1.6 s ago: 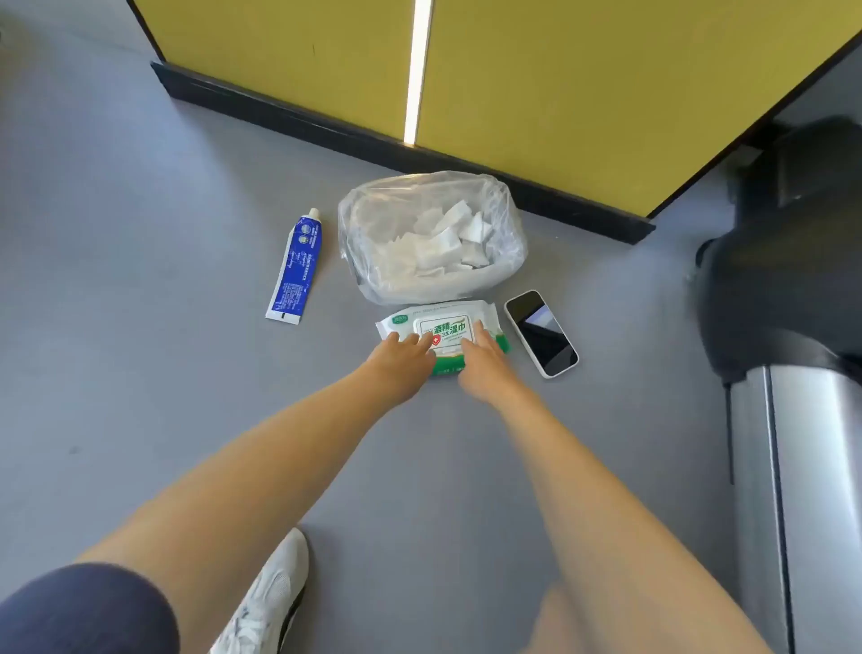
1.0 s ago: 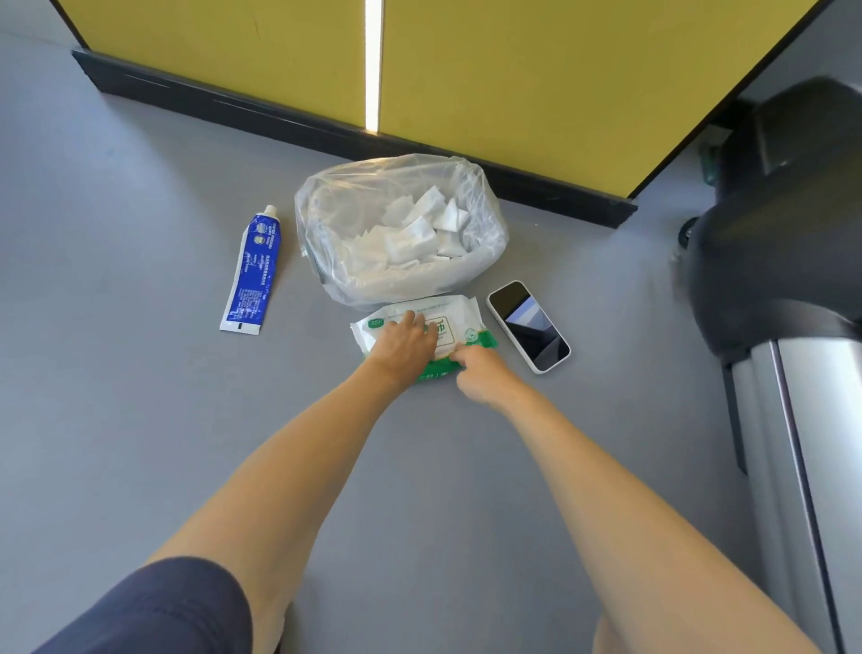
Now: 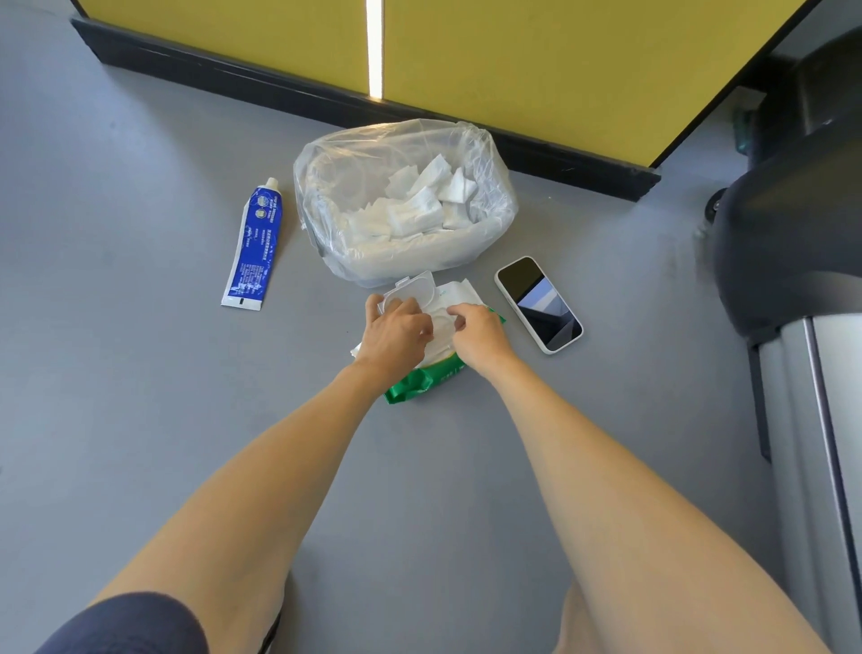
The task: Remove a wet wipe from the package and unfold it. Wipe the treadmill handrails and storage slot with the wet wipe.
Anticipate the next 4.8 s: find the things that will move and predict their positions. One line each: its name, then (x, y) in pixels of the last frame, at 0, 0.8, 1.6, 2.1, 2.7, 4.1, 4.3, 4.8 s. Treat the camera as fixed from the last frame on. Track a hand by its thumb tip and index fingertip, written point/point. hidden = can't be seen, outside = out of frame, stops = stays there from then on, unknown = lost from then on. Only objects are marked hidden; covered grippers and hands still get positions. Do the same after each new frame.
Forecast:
white wet wipe: hidden (435, 304) (483, 317) (473, 317) hidden hidden hidden hidden
left hand: (426, 326)/(427, 329) (426, 289)/(424, 300) (413, 324)/(394, 294) (435, 342)/(435, 360) unknown
right hand: (466, 331)/(450, 307) (436, 318)/(439, 308) (487, 291)/(501, 295) (480, 300)/(491, 301) unknown

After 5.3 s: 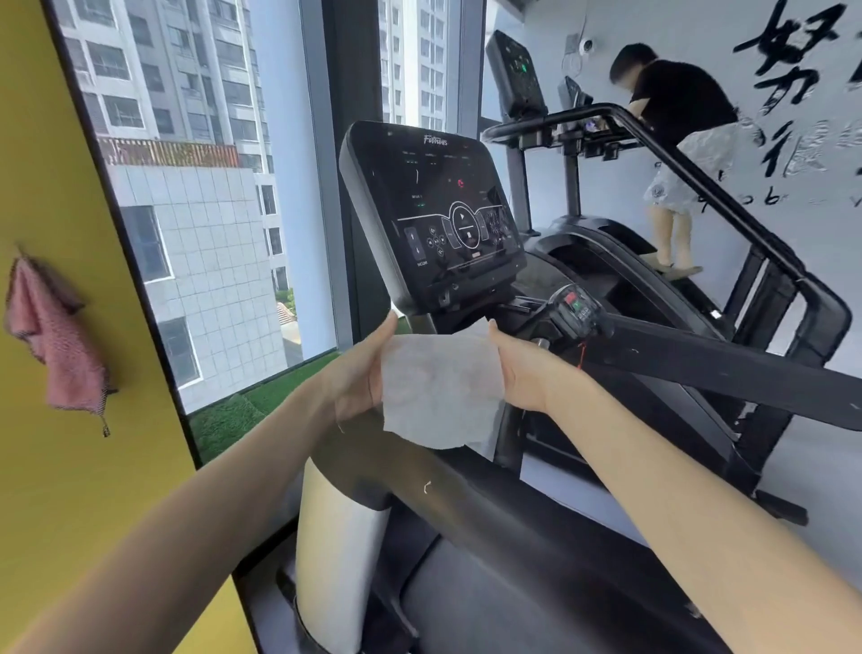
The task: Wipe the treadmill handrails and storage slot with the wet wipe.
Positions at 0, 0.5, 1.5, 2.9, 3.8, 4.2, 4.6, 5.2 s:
white wet wipe: (442, 387) (435, 357) (398, 309) (389, 342) (435, 371) (471, 364) (471, 382) (463, 409)
left hand: (400, 320)/(434, 349) (401, 344)/(422, 334) (375, 288)/(380, 288) (375, 328)/(371, 328) (423, 371)/(430, 369) (453, 365)/(465, 366) (456, 380)/(464, 384) (450, 403)/(456, 409)
right hand: (483, 329)/(458, 349) (464, 336)/(453, 322) (438, 297)/(426, 292) (407, 311)/(404, 326) (467, 361)/(462, 359) (476, 414)/(493, 373) (475, 429)/(489, 380) (478, 433)/(487, 382)

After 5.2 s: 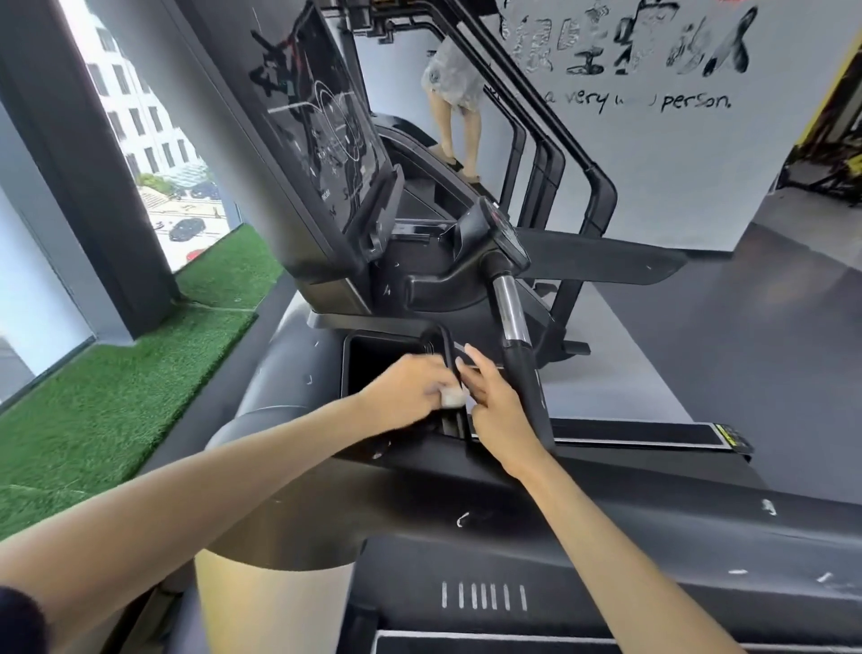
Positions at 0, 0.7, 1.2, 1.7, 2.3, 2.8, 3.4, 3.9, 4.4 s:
white wet wipe: (453, 396) (446, 395) (437, 330) (387, 315) (428, 332) (389, 328) (308, 326) (336, 359) (324, 333)
left hand: (432, 395)/(441, 400) (425, 391)/(445, 396) (415, 333)/(437, 329) (363, 335)/(377, 326) (407, 344)/(428, 324) (366, 345)/(388, 333) (286, 336)/(309, 332) (309, 368)/(331, 364) (294, 345)/(321, 338)
right hand: (483, 420)/(466, 351) (487, 422)/(462, 356) (442, 392)/(460, 340) (425, 402)/(438, 357) (419, 403)/(435, 361) (379, 398)/(387, 381) (326, 446)/(353, 430) (327, 445)/(355, 422) (314, 446)/(363, 411)

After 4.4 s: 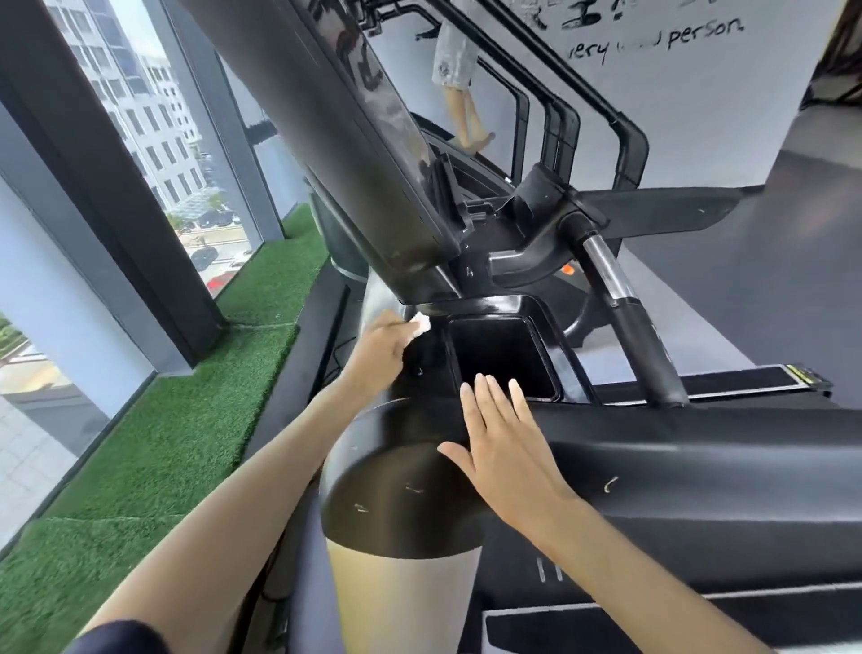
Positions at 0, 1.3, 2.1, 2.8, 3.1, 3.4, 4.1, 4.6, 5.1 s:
white wet wipe: (419, 324) (454, 389) (558, 395) (543, 395) (401, 366) (402, 357) (381, 340) (414, 323) (355, 332)
left hand: (393, 340)/(417, 329) (431, 383)/(448, 384) (527, 386)/(546, 401) (513, 387)/(535, 397) (379, 374)/(393, 365) (375, 367)/(397, 365) (364, 358)/(381, 350) (383, 353)/(406, 334) (344, 355)/(358, 351)
right hand: (450, 432)/(481, 392) (450, 435)/(485, 398) (574, 440)/(576, 414) (586, 443)/(569, 419) (472, 445)/(458, 405) (437, 442)/(444, 411) (418, 417)/(416, 388) (407, 437)/(400, 403) (406, 435)/(401, 406)

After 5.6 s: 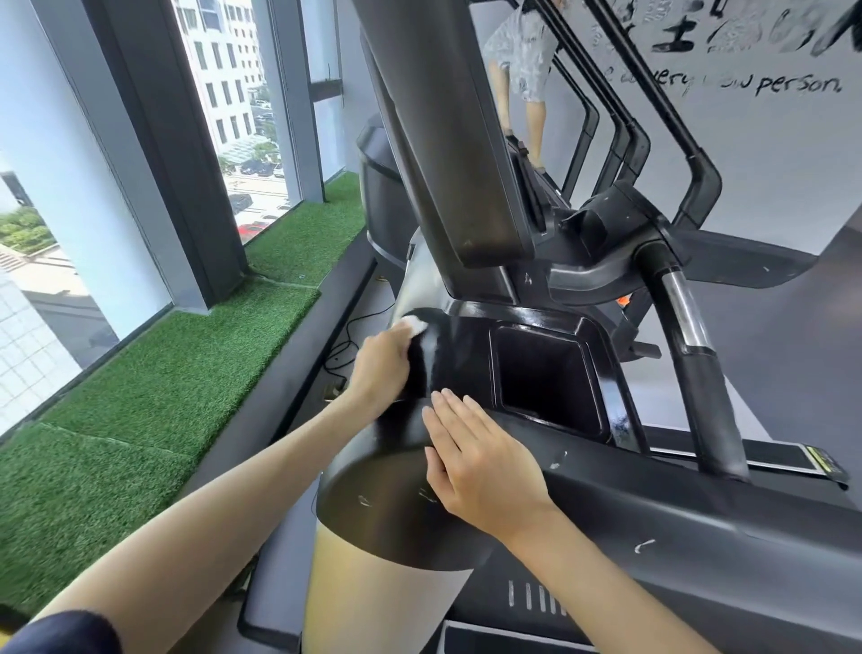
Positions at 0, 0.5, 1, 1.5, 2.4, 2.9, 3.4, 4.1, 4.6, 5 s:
white wet wipe: (412, 325) (410, 335) (418, 339) (434, 341) (448, 337) (404, 379) (430, 385) (362, 410) (375, 385) (400, 338)
left hand: (395, 343)/(416, 333) (384, 360)/(415, 332) (389, 368)/(415, 344) (422, 356)/(427, 349) (448, 351)/(460, 351) (396, 379)/(403, 395) (406, 388)/(426, 390) (341, 417)/(361, 422) (385, 383)/(384, 406) (399, 354)/(406, 370)

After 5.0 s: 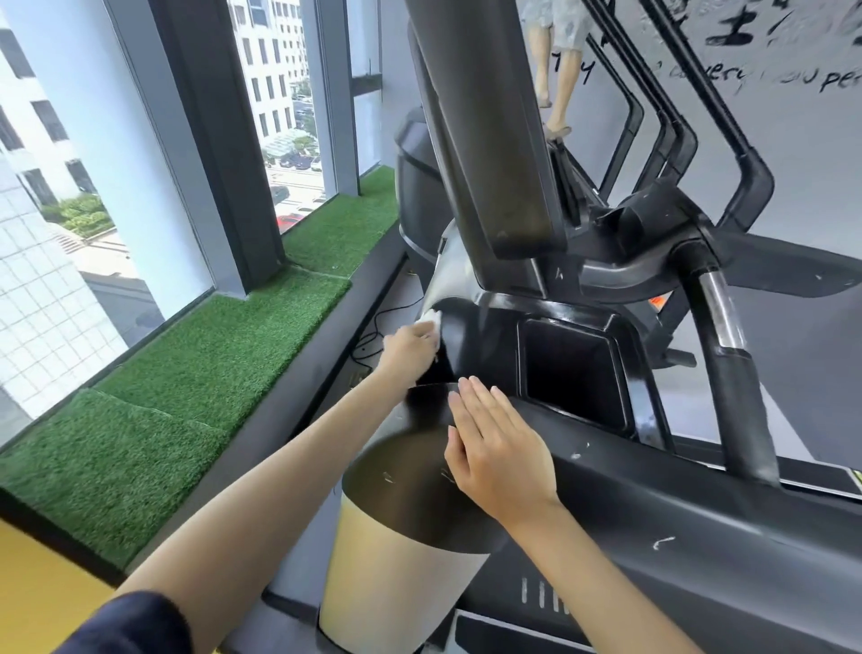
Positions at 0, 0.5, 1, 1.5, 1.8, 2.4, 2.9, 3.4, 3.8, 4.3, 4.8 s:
white wet wipe: (430, 325) (382, 397) (325, 446) (343, 452) (342, 451) (343, 451) (369, 409) (379, 413) (381, 405) (397, 403) (427, 414)
left hand: (428, 341)/(434, 356) (371, 396)/(388, 404) (307, 461)/(326, 440) (338, 458)/(347, 446) (341, 461)/(345, 437) (338, 464)/(344, 434) (363, 424)/(380, 396) (371, 430)/(376, 395) (380, 419)/(379, 388) (401, 416)/(397, 378) (436, 434)/(428, 386)
right hand: (458, 418)/(460, 387) (459, 420)/(460, 388) (409, 430)/(417, 394) (405, 430)/(423, 391) (409, 428)/(423, 390) (409, 427)/(421, 390) (416, 422)/(422, 389) (418, 431)/(417, 386) (479, 449)/(492, 403) stops

